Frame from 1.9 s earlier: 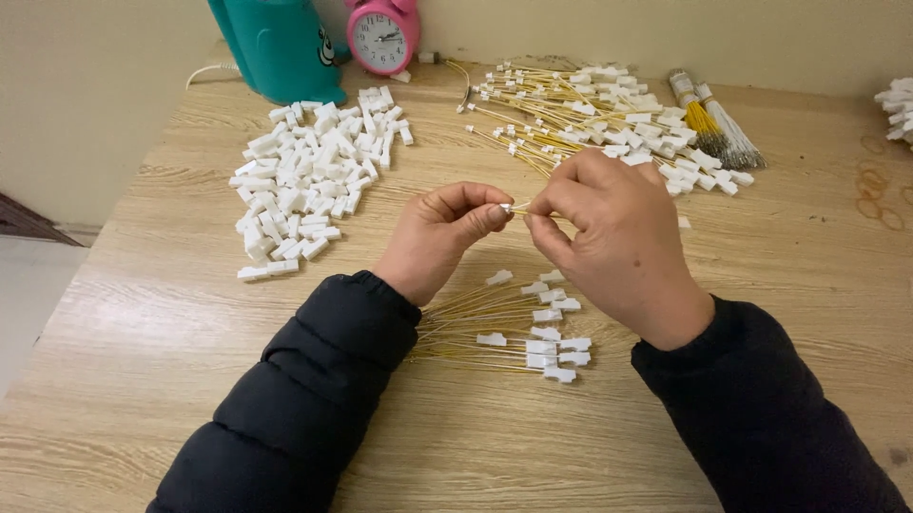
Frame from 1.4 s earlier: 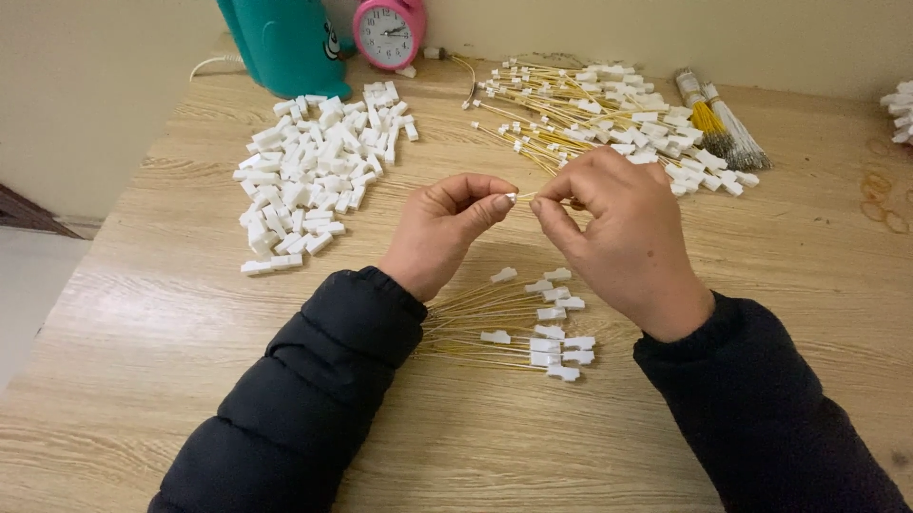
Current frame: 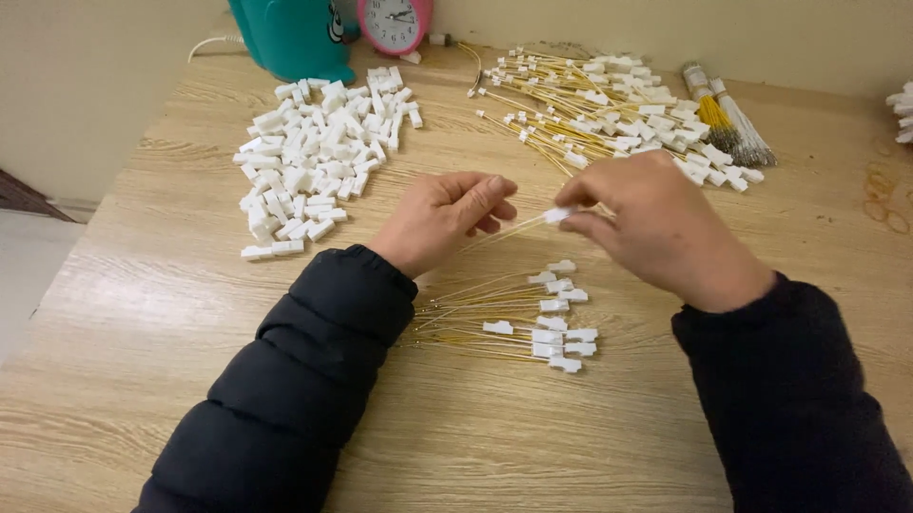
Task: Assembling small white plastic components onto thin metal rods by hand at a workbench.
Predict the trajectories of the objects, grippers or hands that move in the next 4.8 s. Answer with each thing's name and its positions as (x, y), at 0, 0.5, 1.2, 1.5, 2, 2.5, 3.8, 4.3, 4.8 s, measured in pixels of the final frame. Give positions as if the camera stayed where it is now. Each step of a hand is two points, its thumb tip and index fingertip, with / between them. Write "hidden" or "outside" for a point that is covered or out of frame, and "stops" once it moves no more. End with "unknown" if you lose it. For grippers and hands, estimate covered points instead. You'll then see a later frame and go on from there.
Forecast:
yellow and white wire pair with white plug: (516, 228) (553, 205) (548, 206) (553, 206) (572, 207) (571, 206) (588, 195) (590, 196) (596, 193)
left hand: (500, 180)/(513, 190) (515, 215)/(512, 226) (497, 189)/(503, 180) (464, 191)/(467, 185) (480, 198)/(474, 197) (488, 201)/(484, 199) (516, 197)/(521, 186) (519, 195)/(524, 188) (512, 191)/(520, 182)
right hand: (558, 215)/(561, 215) (595, 202)/(601, 190) (543, 200)/(545, 216) (554, 197)/(553, 206) (541, 208)/(539, 211) (539, 206)/(541, 208) (564, 197)/(563, 199) (557, 194)/(558, 201) (561, 190)/(562, 199)

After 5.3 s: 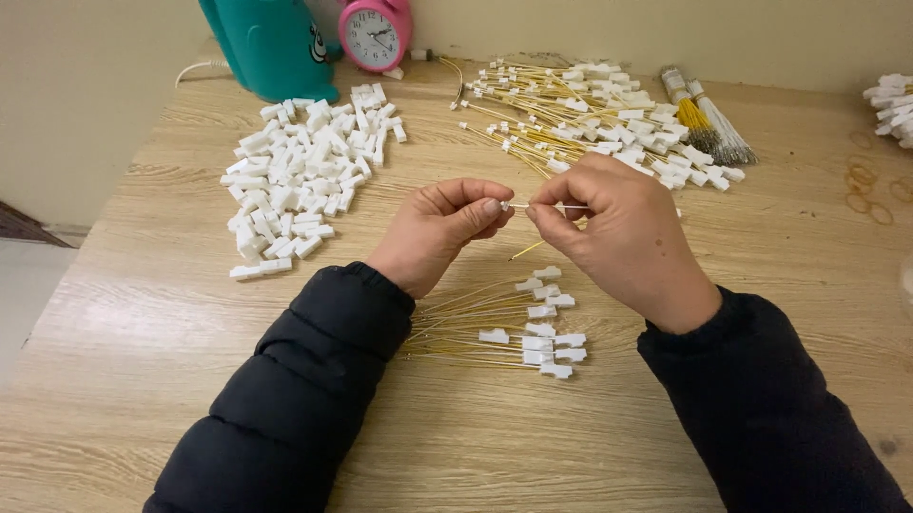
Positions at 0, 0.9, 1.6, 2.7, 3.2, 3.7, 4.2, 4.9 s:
yellow and white wire pair with white plug: (496, 286) (496, 286) (496, 286) (496, 286) (496, 286) (509, 281) (557, 209) (549, 225)
tiny white plastic connector: (505, 205) (499, 199) (499, 203) (516, 203) (525, 223) stops
left hand: (496, 205)/(507, 196) (490, 198)/(496, 192) (488, 200)/(496, 196) (507, 206)/(511, 198) (499, 214)/(501, 186) (499, 214)/(507, 193) (510, 221)/(513, 228) (547, 226)/(545, 236)
right hand: (537, 206)/(540, 217) (529, 209)/(519, 207) (536, 202)/(543, 216) (532, 202)/(543, 215) (556, 222)/(554, 207) (555, 262)/(559, 259) (615, 205)/(615, 210) (568, 221)/(563, 214)

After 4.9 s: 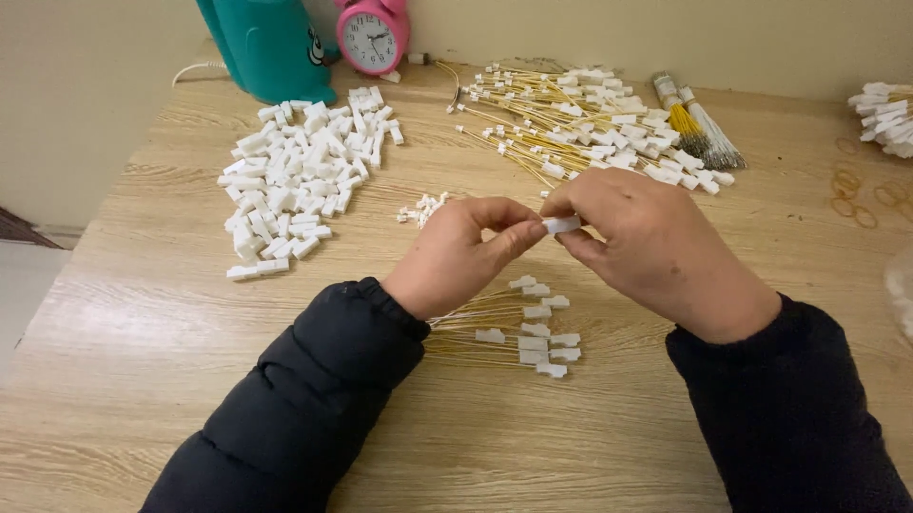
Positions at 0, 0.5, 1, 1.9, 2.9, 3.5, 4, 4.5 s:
yellow and white wire pair with white plug: (545, 228) (555, 206) (524, 225) (526, 213) (538, 228) (565, 218) (571, 220) (575, 221)
left hand: (542, 229)/(540, 238) (492, 214)/(485, 232) (518, 228)/(514, 246) (506, 216)/(509, 223) (454, 213)/(453, 216) (500, 217)/(498, 205) (506, 227)/(509, 217) (505, 226)/(509, 218)
right hand: (563, 225)/(558, 218) (611, 205)/(609, 194) (531, 232)/(524, 224) (548, 203)/(538, 216) (545, 220)/(547, 226) (544, 225)/(539, 223) (544, 225)/(543, 231) (544, 225)/(541, 235)

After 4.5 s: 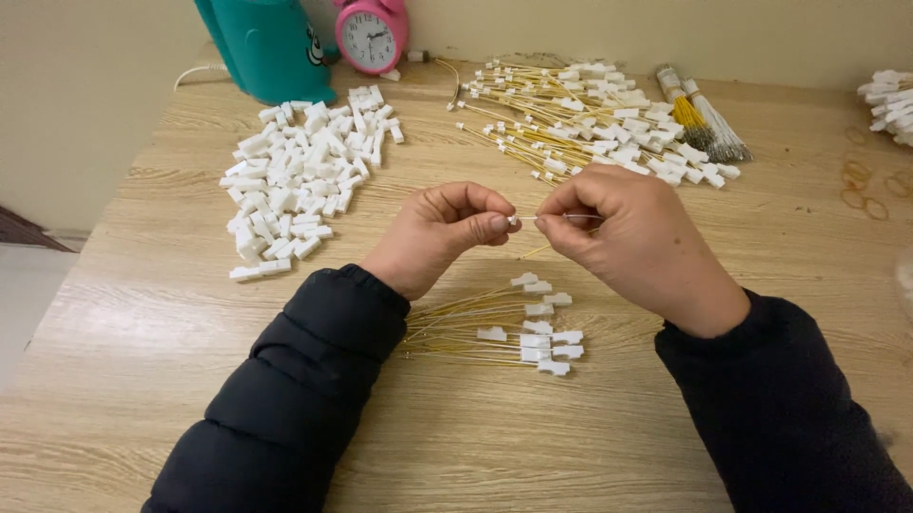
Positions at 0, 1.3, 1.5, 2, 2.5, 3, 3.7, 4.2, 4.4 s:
yellow and white wire pair with white plug: (573, 217) (565, 214) (565, 215) (564, 217) (560, 219) (555, 211) (555, 215) (655, 231) (655, 231)
tiny white plastic connector: (512, 219) (510, 218) (509, 219) (510, 218) (511, 219) (507, 204) (511, 214) (535, 207) (535, 207)
left hand: (505, 223)/(509, 215) (501, 219)/(505, 215) (500, 220)/(505, 215) (501, 219)/(505, 215) (504, 221)/(507, 215) (499, 210)/(498, 198) (504, 221)/(498, 204) (486, 230)/(500, 204) (485, 230)/(501, 205)
right hand: (544, 222)/(541, 232) (541, 217)/(551, 235) (542, 214)/(552, 231) (539, 216)/(551, 231) (532, 213)/(547, 230) (526, 202)/(537, 215) (520, 213)/(535, 218) (523, 259)/(515, 254) (521, 281)/(517, 276)

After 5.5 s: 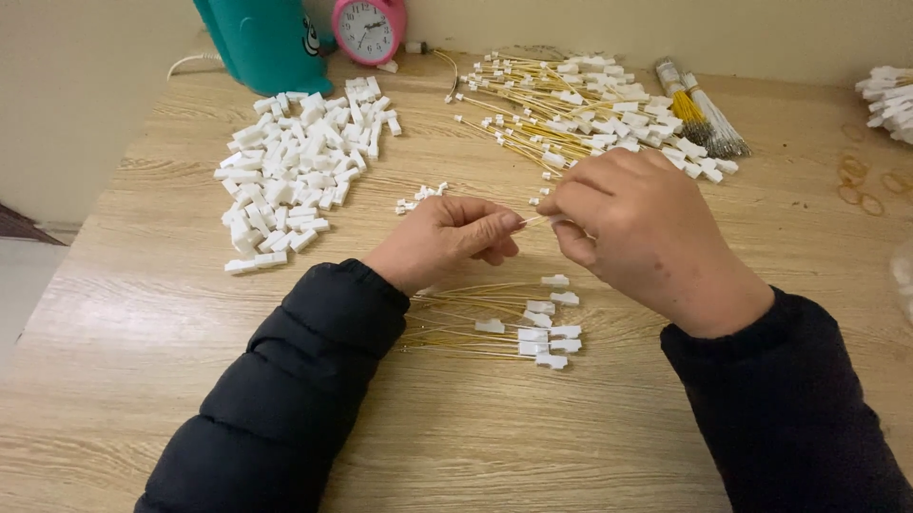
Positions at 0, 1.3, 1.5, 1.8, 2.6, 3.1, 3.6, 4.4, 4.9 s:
yellow and white wire pair with white plug: (532, 219) (531, 202) (530, 204) (532, 206) (557, 213) (563, 210) (568, 212) stops
tiny white plastic connector: hidden hidden hidden hidden (484, 192) (499, 200) (501, 203) (507, 210) (505, 211)
left hand: (515, 220)/(520, 236) (428, 194)/(433, 183) (429, 207)/(437, 196) (415, 228)/(427, 222) (481, 194)/(481, 187) (488, 198)/(497, 204) (489, 201)/(497, 209) (495, 205)/(499, 215) (492, 203)/(501, 216)
right hand: (558, 215)/(550, 212) (536, 206)/(530, 206) (538, 208)/(528, 212) (538, 208)/(528, 213) (527, 204)/(519, 202) (533, 208)/(534, 216) (538, 206)/(541, 215) (548, 196)/(546, 218) (553, 197)/(551, 221)

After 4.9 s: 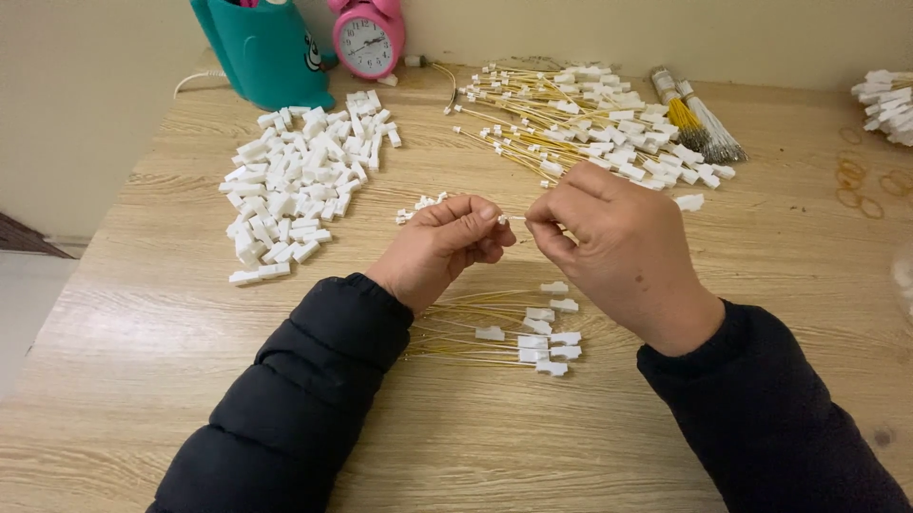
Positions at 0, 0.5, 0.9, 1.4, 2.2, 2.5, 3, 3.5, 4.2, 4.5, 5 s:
yellow and white wire pair with white plug: (565, 224) (557, 229) (553, 229) (547, 221) (554, 216) (555, 216) (556, 216) (556, 217) (561, 203) (556, 213) (556, 213)
yellow and white wire pair with white plug: (499, 294) (499, 294) (499, 294) (499, 294) (499, 294) (499, 294) (499, 294) (499, 294) (499, 294) (497, 294) (519, 237)
tiny white plastic connector: (502, 219) (508, 224) (499, 220) (496, 216) (500, 217) (500, 217) (500, 218) (502, 219) (529, 212) (525, 242) (525, 242)
left hand: (489, 212)/(498, 225) (496, 220)/(497, 226) (488, 214)/(496, 223) (485, 213)/(491, 220) (486, 214)/(494, 222) (487, 212)/(493, 222) (487, 213)/(489, 225) (489, 216)/(491, 223) (482, 204)/(493, 199) (490, 219)/(497, 208) (499, 205)/(511, 223)
right hand: (548, 205)/(546, 229) (532, 211)/(538, 233) (524, 252)/(522, 240) (513, 242)/(526, 235) (513, 216)/(529, 224) (514, 214)/(531, 227) (515, 216)/(533, 224) (516, 214)/(531, 224) (544, 212)/(542, 208) (542, 287)/(538, 284) (573, 225)/(572, 228)

